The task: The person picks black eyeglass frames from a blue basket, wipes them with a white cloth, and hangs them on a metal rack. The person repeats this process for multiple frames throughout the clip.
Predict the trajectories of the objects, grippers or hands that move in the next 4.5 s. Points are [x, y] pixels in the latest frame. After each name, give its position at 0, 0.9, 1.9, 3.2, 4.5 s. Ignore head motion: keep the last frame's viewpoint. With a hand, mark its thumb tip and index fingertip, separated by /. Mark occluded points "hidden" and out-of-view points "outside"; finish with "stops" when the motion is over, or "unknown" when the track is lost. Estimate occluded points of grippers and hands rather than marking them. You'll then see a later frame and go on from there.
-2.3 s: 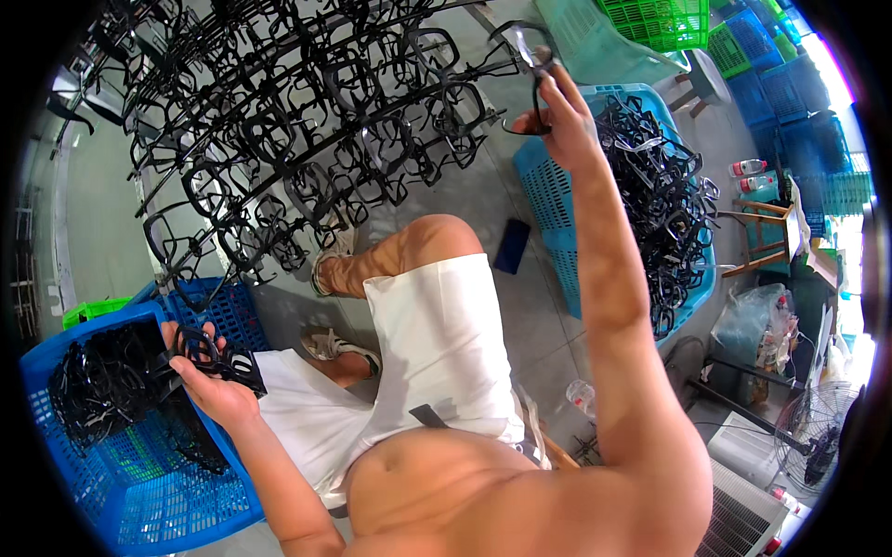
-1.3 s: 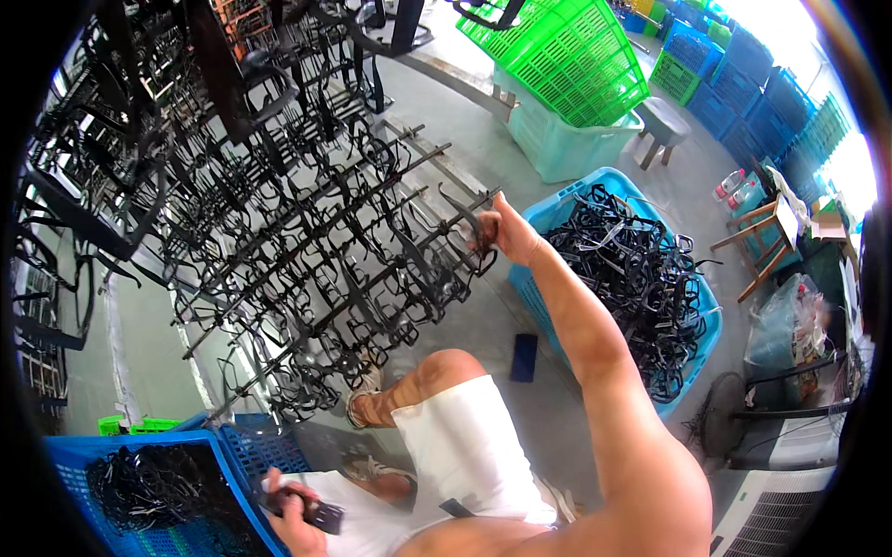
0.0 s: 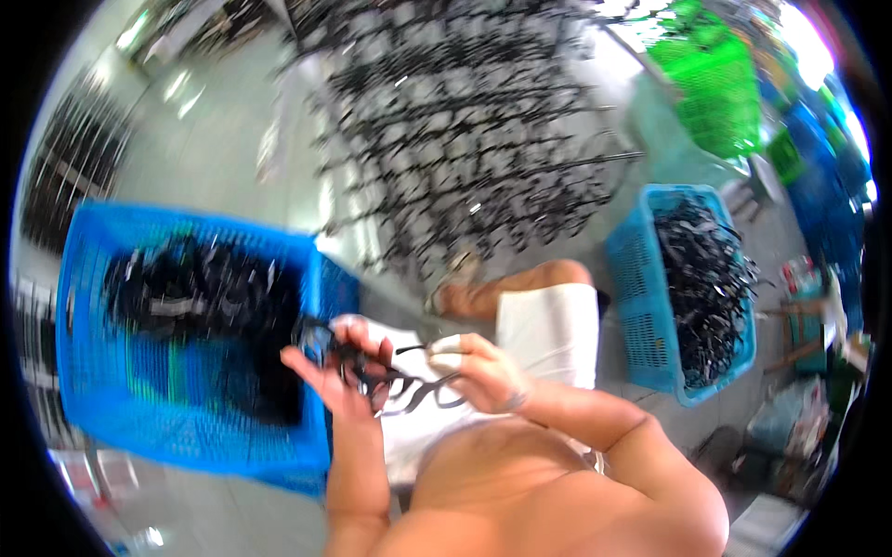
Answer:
bunch of black eyeglass frames: [348, 356] [298, 361] [317, 355] [360, 339] hidden
black eyeglass frame: [425, 383] [372, 210] [352, 210] hidden hidden
black eyeglass frame: hidden [320, 348] [344, 345] [449, 180] hidden
left hand: [285, 359]/[348, 331] [267, 359]/[285, 331] [294, 349]/[300, 326] [375, 352]/[391, 320] [215, 364]/[226, 374]
right hand: [444, 385]/[429, 360] [384, 223]/[392, 208] [366, 278]/[367, 251] [446, 173]/[452, 170] [512, 176]/[516, 177]

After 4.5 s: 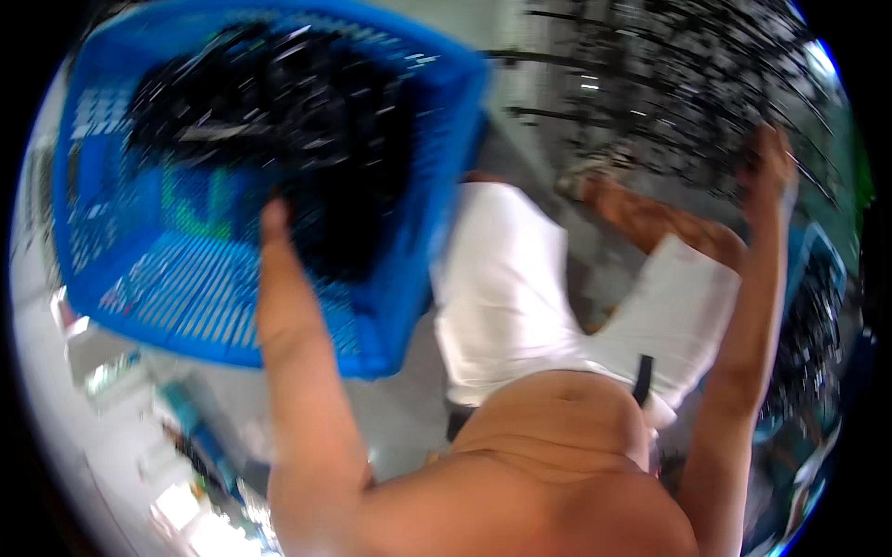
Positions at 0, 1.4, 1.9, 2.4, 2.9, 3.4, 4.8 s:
bunch of black eyeglass frames: hidden [213, 275] [497, 418] [643, 339] [627, 261] [627, 261] [623, 218]
black eyeglass frame: hidden hidden hidden [661, 390] [786, 134] [777, 144] hidden
black eyeglass frame: hidden hidden hidden hidden hidden [647, 294] [807, 171]
left hand: [268, 194]/[281, 205] [183, 268]/[206, 252] [420, 495]/[563, 314] [582, 291]/[652, 252] [590, 220]/[627, 184] [584, 192]/[626, 183] [612, 166]/[620, 146]
right hand: [759, 122]/[753, 119] [617, 317]/[610, 295] [586, 412]/[596, 386] [684, 396]/[672, 382] [797, 154]/[790, 137] [790, 148]/[781, 134] [818, 167]/[809, 155]

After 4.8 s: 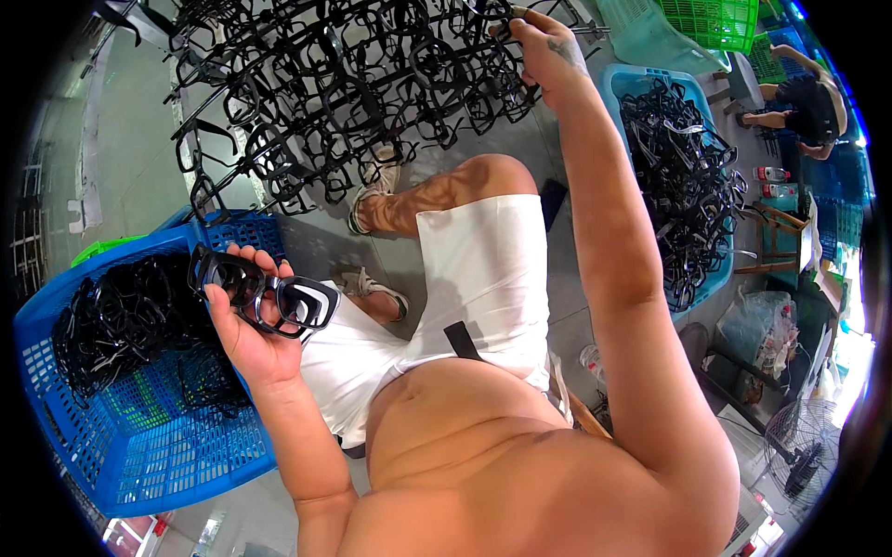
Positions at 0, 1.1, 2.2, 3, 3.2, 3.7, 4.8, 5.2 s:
black metal hanging rod: [383, 81] [383, 81] [383, 81] [369, 95] [373, 92] [374, 102] outside outside
bunch of black eyeglass frames: [262, 294] [274, 313] [187, 277] [192, 238] [190, 233] [179, 227] [79, 183] [89, 256]
black eyeglass frame: [286, 304] [467, 214] [580, 12] [543, 32] [547, 32] [540, 17] hidden hidden
left hand: [208, 288]/[234, 249] [217, 309]/[263, 276] [172, 252]/[179, 248] [194, 209]/[193, 201] [191, 206]/[192, 199] [183, 207]/[188, 204] [46, 163]/[75, 146] [92, 202]/[91, 188]
right hand: [513, 18]/[503, 17] [463, 258]/[453, 236] [593, 35]/[587, 22] [573, 30]/[564, 22] [571, 29]/[560, 21] [559, 16]/[549, 11] [662, 3]/outside outside

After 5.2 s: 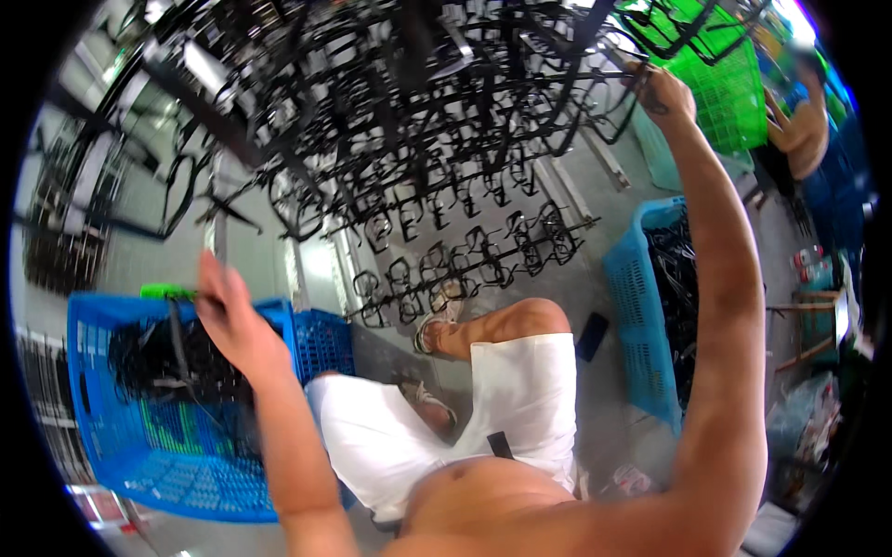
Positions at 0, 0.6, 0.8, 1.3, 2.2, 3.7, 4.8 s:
black metal hanging rod: hidden [452, 179] [453, 212] [452, 233] [449, 222] stops
bunch of black eyeglass frames: [209, 306] [323, 239] [334, 280] [353, 294] [414, 477] hidden hidden
bunch of black eyeglass frames: hidden hidden hidden hidden hidden [227, 468] [307, 490]
left hand: [226, 269]/[218, 253] [310, 228]/[323, 224] [311, 267]/[324, 261] [326, 280]/[333, 278] [364, 462]/[375, 464] [218, 481]/[219, 462] [270, 483]/[274, 475]
right hand: [644, 84]/[652, 80] [572, 135]/[564, 141] [588, 145]/[580, 144] [611, 203]/[606, 196] [422, 479]/[409, 465] [335, 286]/[341, 272] [347, 476]/[330, 464]

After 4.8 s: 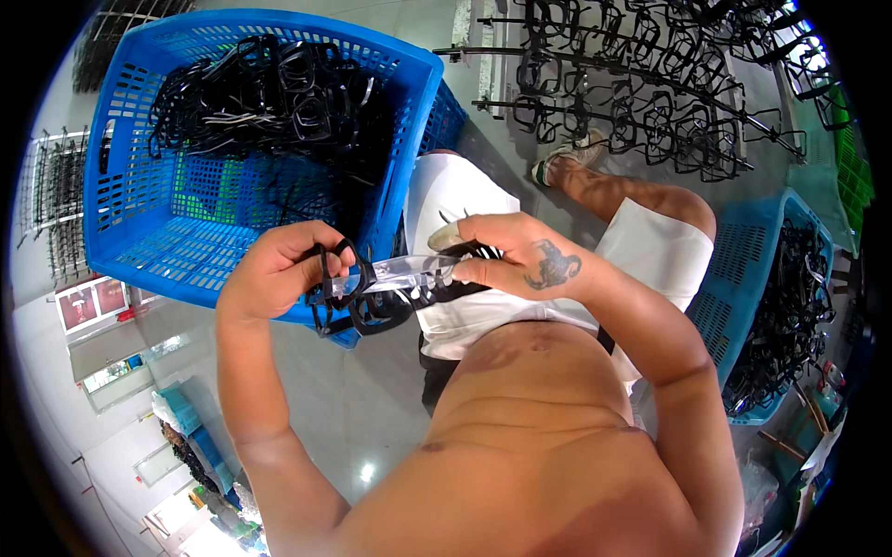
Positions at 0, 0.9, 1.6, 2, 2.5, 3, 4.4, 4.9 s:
bunch of black eyeglass frames: [390, 285] [502, 162] [474, 188] [439, 181] [478, 188] [527, 190] hidden hidden
black eyeglass frame: hidden hidden [636, 191] [694, 188] [632, 71] hidden hidden hidden
black eyeglass frame: hidden hidden hidden hidden [496, 208] [543, 198] [729, 108] [742, 138]
left hand: [334, 262]/[345, 251] [257, 184]/[273, 184] [434, 146]/[472, 126] [370, 142]/[416, 107] [412, 154]/[462, 126] [500, 160]/[518, 127] [361, 239]/[348, 235] [363, 228]/[335, 226]
right hand: [465, 279]/[446, 254] [552, 169]/[530, 157] [642, 201]/[614, 188] [673, 221]/[655, 164] [638, 60]/[629, 54] [576, 193]/[594, 139] [740, 102]/[730, 103] [768, 163]/[752, 149]

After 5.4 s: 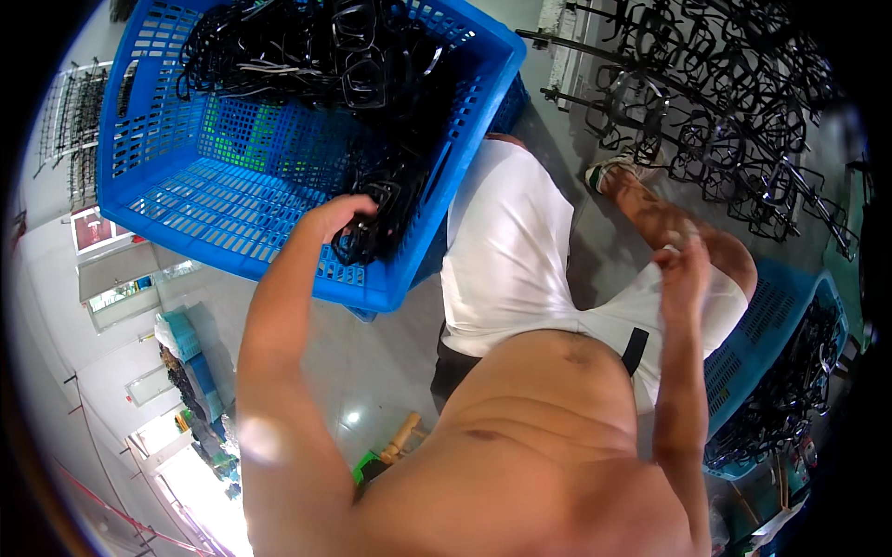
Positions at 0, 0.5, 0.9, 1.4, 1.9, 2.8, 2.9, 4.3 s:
bunch of black eyeglass frames: [376, 209] [405, 206] [606, 277] [623, 294] [571, 310] [603, 356] [606, 346] [631, 240]
black eyeglass frame: hidden hidden hidden hidden hidden [628, 402] [628, 423] [817, 227]
left hand: [373, 208]/[379, 215] [358, 226]/[386, 189] [438, 123]/[397, 73] [495, 123]/[451, 93] [626, 338]/[630, 280] [626, 314]/[640, 302] [626, 306]/[641, 300] [645, 226]/[657, 213]
right hand: [691, 244]/[680, 230] [414, 261]/[430, 214] [624, 264]/[611, 230] [644, 303]/[623, 263] [622, 279]/[603, 248] [685, 422]/[679, 397] [670, 434]/[668, 409] [821, 231]/[825, 220]

